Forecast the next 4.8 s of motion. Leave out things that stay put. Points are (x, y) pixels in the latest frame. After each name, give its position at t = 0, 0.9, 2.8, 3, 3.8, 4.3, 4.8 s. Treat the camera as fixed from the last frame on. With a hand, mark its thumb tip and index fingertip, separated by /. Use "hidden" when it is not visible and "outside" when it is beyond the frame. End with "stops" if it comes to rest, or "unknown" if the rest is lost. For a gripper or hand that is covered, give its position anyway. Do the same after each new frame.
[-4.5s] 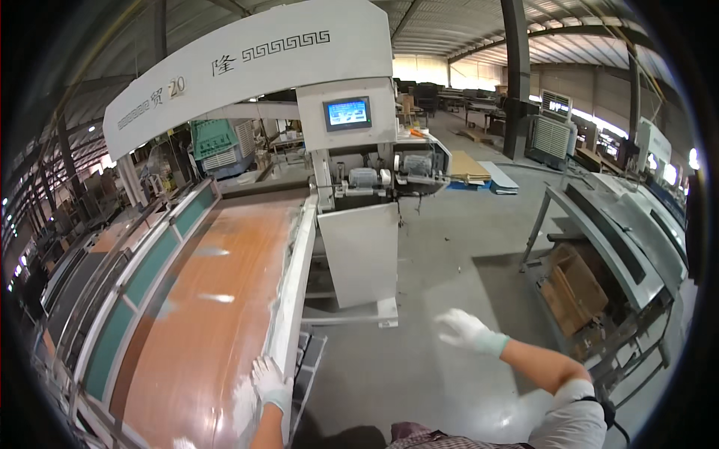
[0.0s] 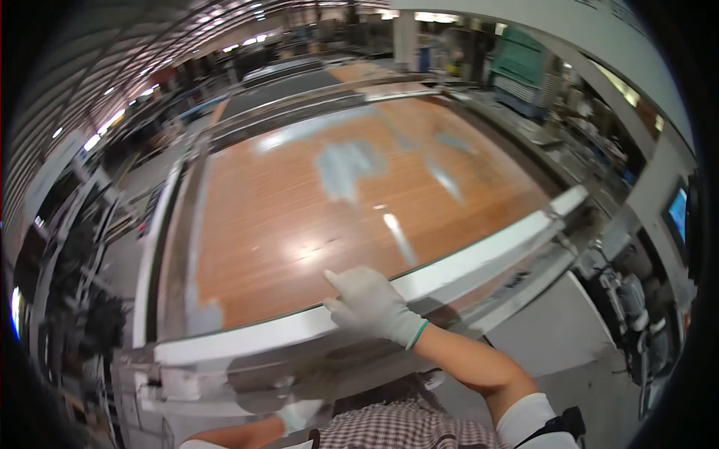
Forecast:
tape-wrapped long bar: (298, 116) (298, 116) (324, 158) (350, 177) (465, 425) hidden hidden
white machine fence with green panels: (388, 294) (357, 321) stops
left hand: (325, 402)/(332, 383) (100, 380)/(97, 373) (158, 219)/(162, 219) (163, 226)/(166, 227) (153, 238)/(156, 238) (159, 226)/(162, 230) (187, 167)/(191, 167)
right hand: (335, 301)/(334, 277) (159, 355)/(175, 365) (238, 151)/(243, 158) (233, 162)/(246, 168) (279, 417)/(297, 424) unknown

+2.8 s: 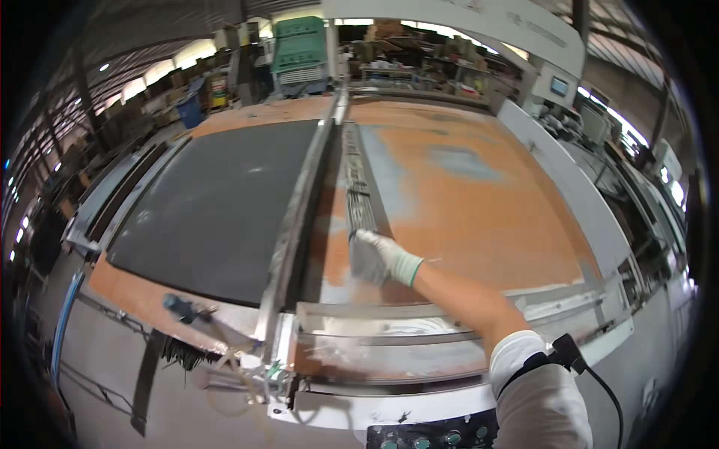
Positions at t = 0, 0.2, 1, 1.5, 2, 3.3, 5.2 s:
tape-wrapped long bar: (358, 196) (419, 185) (580, 212) hidden hidden hidden (526, 188)
brown rectangular metal bar: (131, 189) (131, 189) (131, 189) (131, 189) (131, 189) (131, 189) (157, 278)
left hand: outside outside outside outside (174, 406)/(175, 399) (106, 250)/(108, 242) (284, 229)/(300, 253)
right hand: (364, 237)/(359, 246) (460, 212)/(446, 216) (586, 262)/(590, 244) unknown

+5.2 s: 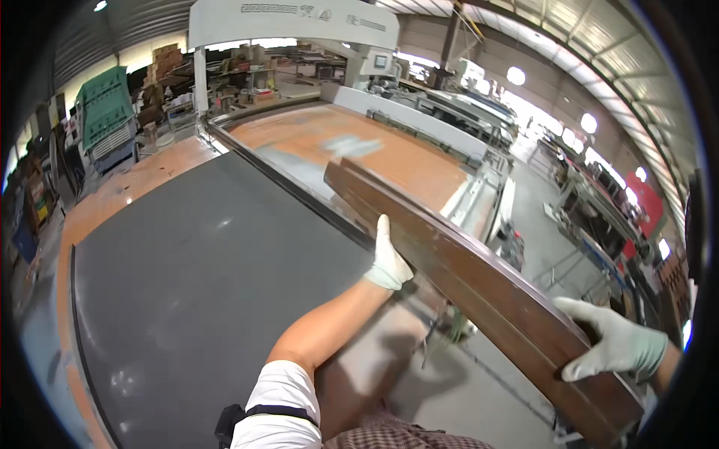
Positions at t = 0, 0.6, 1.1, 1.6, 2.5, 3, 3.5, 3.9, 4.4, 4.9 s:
brown rectangular metal bar: (472, 281) (364, 199) (348, 208) (298, 226) (298, 226) (298, 226) (294, 220) (271, 241) (182, 277) (108, 325)
dark gray cut foam sheet: (202, 286) (202, 286) (202, 286) (202, 286) (202, 286) (202, 286) (202, 286) (161, 314) (118, 342) (71, 368)
long dark metal bar: (79, 342) (79, 342) (79, 342) (79, 342) (67, 353) (63, 319) (64, 348) (63, 352) hidden hidden
left hand: (387, 220)/(422, 222) (212, 222)/(222, 213) outside outside (93, 425)/(83, 429) (85, 409)/(74, 411) unknown
right hand: (560, 393)/(558, 322) (383, 225)/(375, 196) (338, 194)/(340, 187) (318, 201)/(309, 208) (395, 240)/(400, 229) (406, 290)/(409, 288) (312, 237)/(317, 229) (298, 263)/(295, 252) (192, 287)/(189, 270) (100, 322)/(103, 303)

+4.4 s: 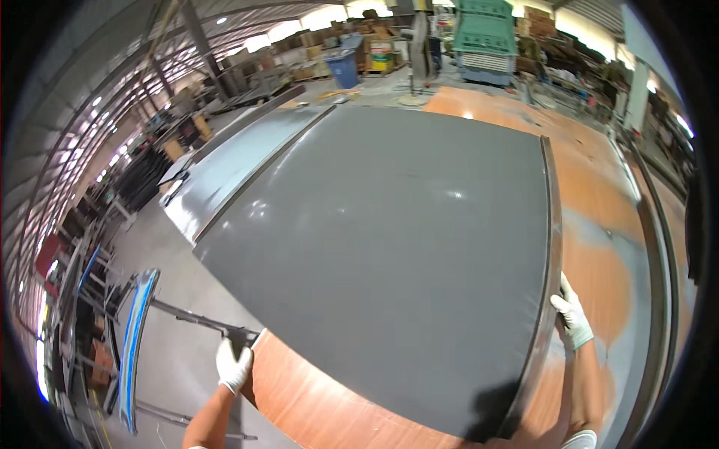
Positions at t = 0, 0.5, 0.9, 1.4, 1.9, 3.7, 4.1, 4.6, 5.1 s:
brown rectangular metal bar: (552, 275) (399, 211) (343, 202) (395, 183) hidden hidden hidden hidden hidden
dark gray cut foam sheet: (393, 236) (285, 192) (266, 182) (263, 179) (248, 163) stops
left hand: (248, 348)/(237, 337) (284, 357)/(286, 359) (288, 364)/(292, 367) (258, 329)/(260, 319) (171, 278)/(174, 276) (136, 231)/(137, 232) (134, 224)/(136, 226) (132, 212)/(133, 213) (128, 181)/(132, 182)
right hand: (553, 298)/(553, 268) (393, 201)/(413, 186) (336, 189)/(364, 180) (409, 189)/(411, 201) (352, 115)/(357, 111) (169, 192)/(174, 193) (155, 186)/(160, 189) (149, 164)/(152, 166) (148, 154)/(151, 156)

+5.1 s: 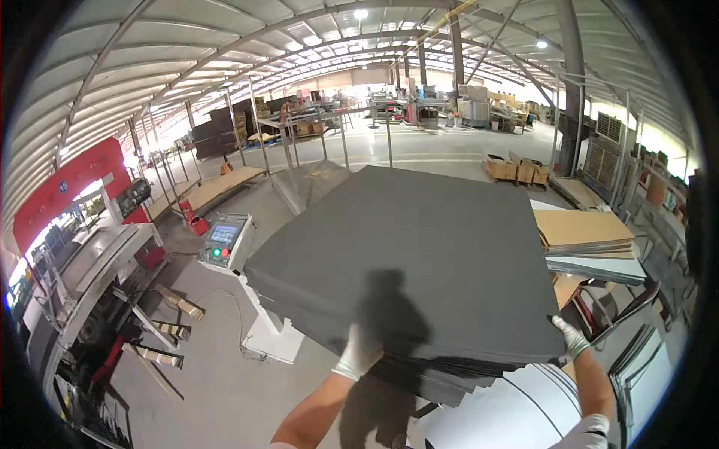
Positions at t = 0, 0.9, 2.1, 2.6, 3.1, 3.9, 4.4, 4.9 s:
large dark gray foam sheet: (416, 258) (393, 276) hidden hidden hidden hidden hidden hidden
left hand: (360, 322)/(373, 323) (278, 321)/(281, 314) (305, 278)/(331, 279) outside unknown
right hand: (555, 317)/(546, 316) (596, 392)/(598, 388) unknown

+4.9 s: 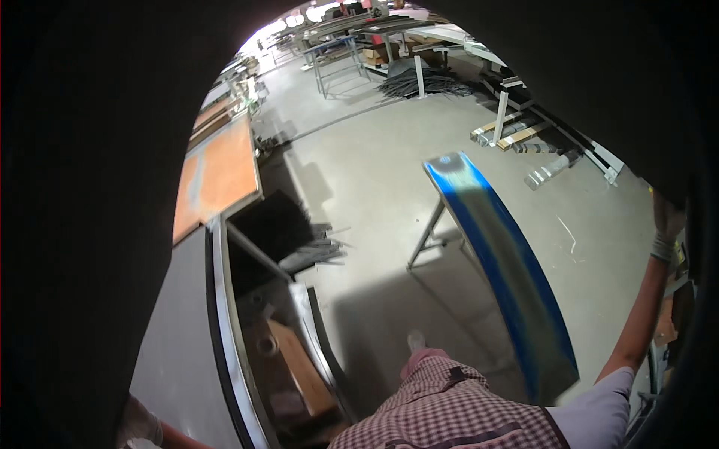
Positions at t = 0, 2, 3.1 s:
large dark gray foam sheet: (112, 135) (252, 37) (207, 70)
left hand: (108, 429)/(94, 403) (231, 84)/(228, 78) (206, 86)/(199, 82)

